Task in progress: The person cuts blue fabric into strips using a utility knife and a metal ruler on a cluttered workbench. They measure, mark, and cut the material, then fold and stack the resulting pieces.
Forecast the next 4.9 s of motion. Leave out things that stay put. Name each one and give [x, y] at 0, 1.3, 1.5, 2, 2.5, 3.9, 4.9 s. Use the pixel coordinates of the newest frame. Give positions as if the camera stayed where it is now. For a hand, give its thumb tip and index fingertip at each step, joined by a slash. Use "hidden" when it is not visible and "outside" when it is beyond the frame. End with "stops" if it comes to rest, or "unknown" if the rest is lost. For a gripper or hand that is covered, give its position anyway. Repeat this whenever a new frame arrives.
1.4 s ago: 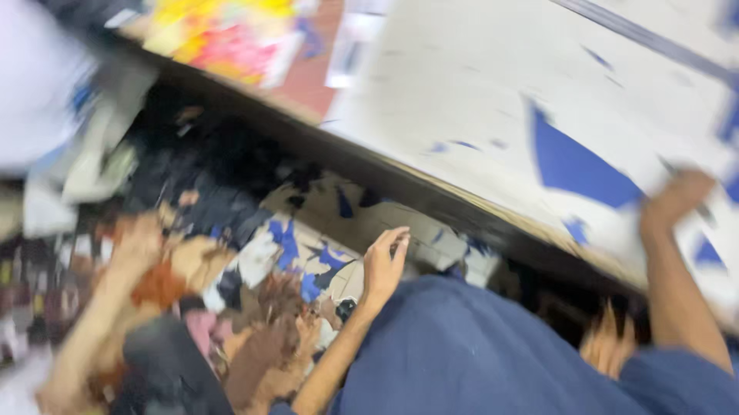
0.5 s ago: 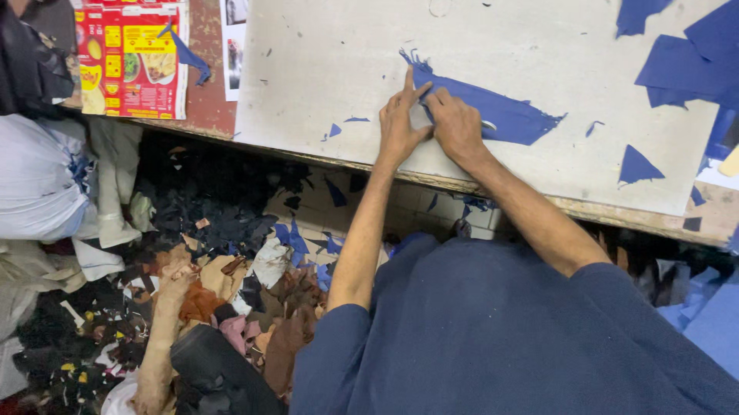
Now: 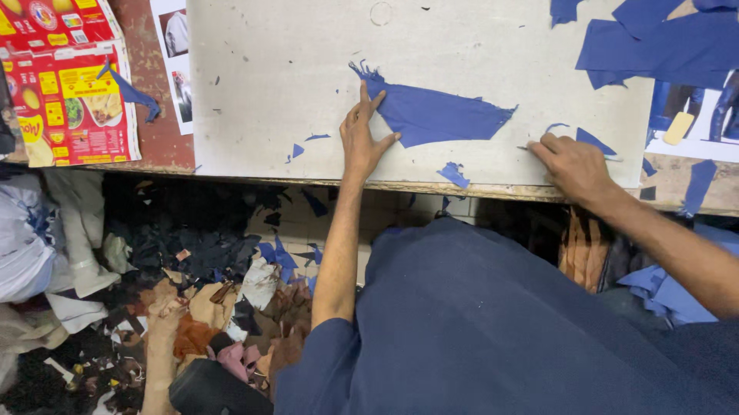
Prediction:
teal utility knife: [528, 149] outside [463, 36] [463, 36] [463, 36] [463, 36] [455, 35]
tapered blue fabric piece: [436, 115] [440, 110] [445, 117] [705, 17] hidden hidden hidden
long ragged blue fabric strip: hidden hidden hidden hidden hidden [382, 151] [399, 87]
left hand: [401, 137]/[360, 81] [380, 88]/[376, 83] [346, 111]/[344, 107] [420, 141]/[426, 126] [372, 148]/[366, 141] [316, 156]/[329, 155] [410, 127]/[387, 75]
right hand: [547, 156]/[529, 145] [457, 30]/[455, 19] [466, 84]/[481, 63] [700, 28]/outside outside [409, 154]/[406, 130] [487, 36]/[476, 14]

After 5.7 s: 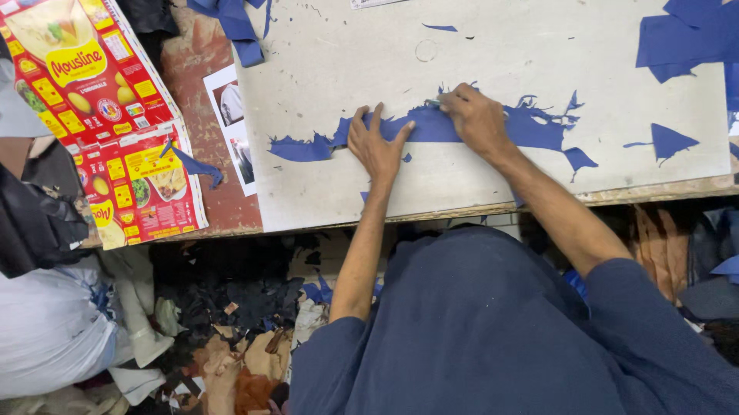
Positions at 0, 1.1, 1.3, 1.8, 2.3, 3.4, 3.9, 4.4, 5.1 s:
teal utility knife: [438, 101] [549, 77] [545, 127] [530, 181] [419, 167] [685, 95] [697, 91] outside [569, 136]
long ragged blue fabric strip: [430, 124] [464, 127] [464, 129] [465, 135] [469, 139] [714, 40] outside outside hidden
left hand: [412, 128]/[381, 109] [400, 130]/[389, 115] [393, 129]/[383, 120] [394, 126]/[388, 122] [388, 127]/[386, 123] [537, 72]/[538, 61] [701, 44]/[721, 14] [692, 28]/outside [600, 234]/[612, 219]
right hand: [446, 108]/[442, 101] [555, 89]/[557, 80] [549, 132]/[558, 128] [537, 189]/[543, 188] [425, 189]/[427, 172] [657, 104]/[687, 86] [671, 99]/[685, 102] outside [567, 147]/[571, 136]

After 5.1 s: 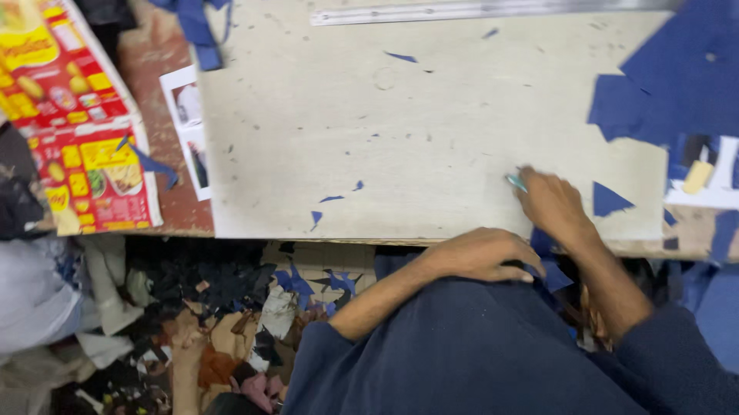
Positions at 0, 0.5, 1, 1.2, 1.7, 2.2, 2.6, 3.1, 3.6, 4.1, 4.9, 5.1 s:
teal utility knife: [516, 182] [317, 104] [210, 65] [288, 123] [547, 180] [472, 177] [437, 135] [450, 138] [449, 146] [494, 149] [562, 126] [525, 129]
long smooth blue fabric strip: [201, 35] [201, 35] [208, 38] [272, 124] [439, 162] [459, 147] [466, 143] [473, 143] [471, 145] [462, 141] [454, 143] [442, 143]
left hand: [527, 283]/[543, 269] [267, 265]/[241, 270] [195, 205]/[178, 196] [247, 168]/[219, 146] [371, 165]/[380, 168] [337, 149]/[330, 128] [412, 127]/[454, 113] [420, 142]/[469, 137] [418, 139]/[465, 138] [426, 126]/[458, 102] [562, 122]/[556, 118] [566, 122]/[560, 116]
right hand: [516, 189]/[523, 177] [338, 113]/[335, 99] [239, 74]/[246, 61] [310, 127]/[305, 117] [545, 157]/[555, 150] [475, 188]/[481, 182] [444, 137]/[453, 139] [453, 142]/[464, 140] [453, 158]/[457, 155] [497, 154]/[505, 158] [559, 124]/[562, 131] [551, 184]/[553, 187]

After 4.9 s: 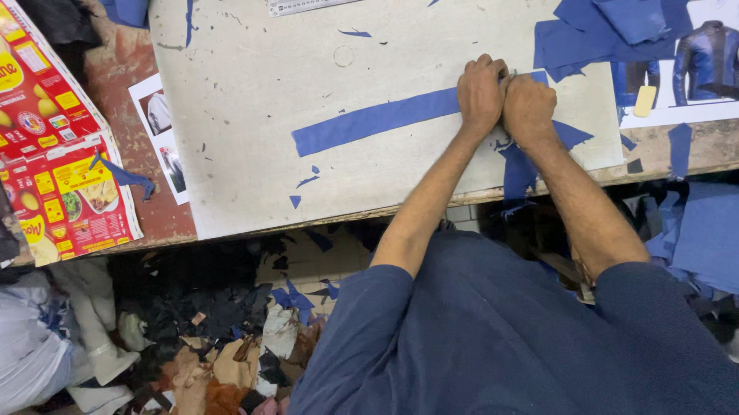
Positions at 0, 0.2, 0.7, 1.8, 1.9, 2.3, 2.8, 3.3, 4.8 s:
teal utility knife: [512, 77] [479, 85] [402, 105] [554, 28] outside [715, 56] [718, 83] stops
long smooth blue fabric strip: [416, 110] [405, 112] [420, 109] [456, 117] [517, 91] [623, 8] stops
left hand: [510, 74]/[504, 71] [515, 74]/[508, 69] [395, 106]/[386, 99] [465, 100]/[460, 92] [530, 74]/[522, 65] [553, 53]/[535, 46] [593, 224]/[626, 196] [483, 209]/[499, 193] [388, 158]/[383, 145]
right hand: [511, 81]/[515, 87] [515, 139]/[518, 142] [408, 119]/[414, 120] [549, 39]/[559, 37] [609, 10]/[626, 7] [689, 67]/[719, 46] [525, 148]/[516, 119] [354, 107]/[336, 95] [482, 134]/[493, 131]

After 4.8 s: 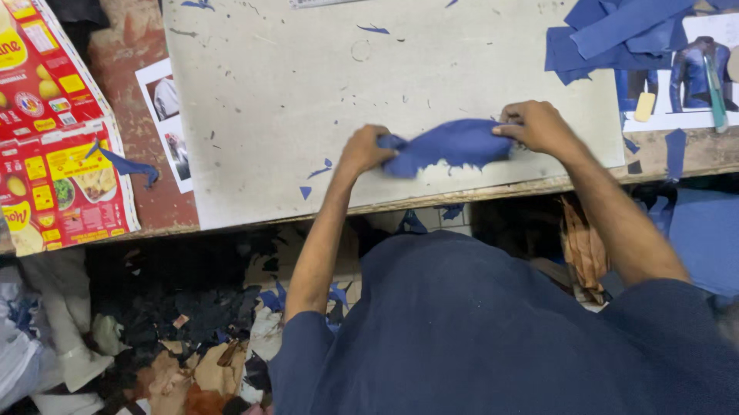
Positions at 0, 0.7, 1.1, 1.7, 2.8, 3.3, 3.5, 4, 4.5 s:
metal ruler: [323, 2] [323, 2] [323, 2] [323, 2] outside [405, 25] [390, 41] [445, 118] [449, 134]
jagged blue fabric piece: [450, 144] [406, 135] [378, 125] [425, 109] [427, 103] [433, 120] stops
left hand: [398, 154]/[393, 142] [338, 82]/[340, 85] [325, 44]/[329, 33] [396, 30]/[397, 7] [469, 159]/[447, 114] [443, 116]/[424, 60] [434, 111]/[411, 72] [440, 114]/[411, 77] [446, 113]/[415, 70]
right hand: [491, 133]/[501, 131] [446, 166]/[435, 169] [419, 189]/[421, 196] [447, 148]/[442, 162] outside unknown

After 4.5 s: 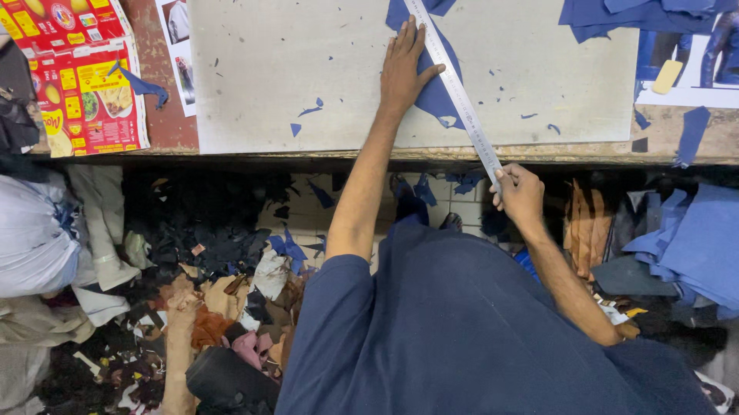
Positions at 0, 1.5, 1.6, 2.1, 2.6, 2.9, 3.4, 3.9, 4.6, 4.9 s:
teal utility knife: hidden [427, 4] outside [453, 54] outside [531, 112] [509, 178] [503, 149] [496, 136] [493, 130]
metal ruler: [453, 86] [444, 63] [444, 63] [441, 63] [446, 65] [445, 68] [427, 69] [432, 76] [429, 79] [415, 58]
jagged blue fabric piece: [439, 71] [441, 70] [441, 65] [441, 69] [441, 66] [440, 67] [446, 64] [450, 64] [429, 54] [449, 67]
left hand: [453, 63]/[425, 11] [462, 98]/[427, 25] [462, 100]/[428, 27] [461, 104]/[427, 32] [459, 97]/[435, 18] [456, 91]/[443, 24] [426, 68]/[430, 28] [442, 70]/[424, 23] [453, 57]/outside [449, 43]/outside
right hand: [497, 171]/[492, 177] [436, 22]/[446, 20] [433, 9]/[443, 4] [464, 75]/[472, 73] [482, 8]/[487, 7] [536, 124]/[550, 125] [501, 187]/[506, 185] [509, 168]/[510, 151] [426, 41]/[419, 27] [480, 179]/[472, 152]

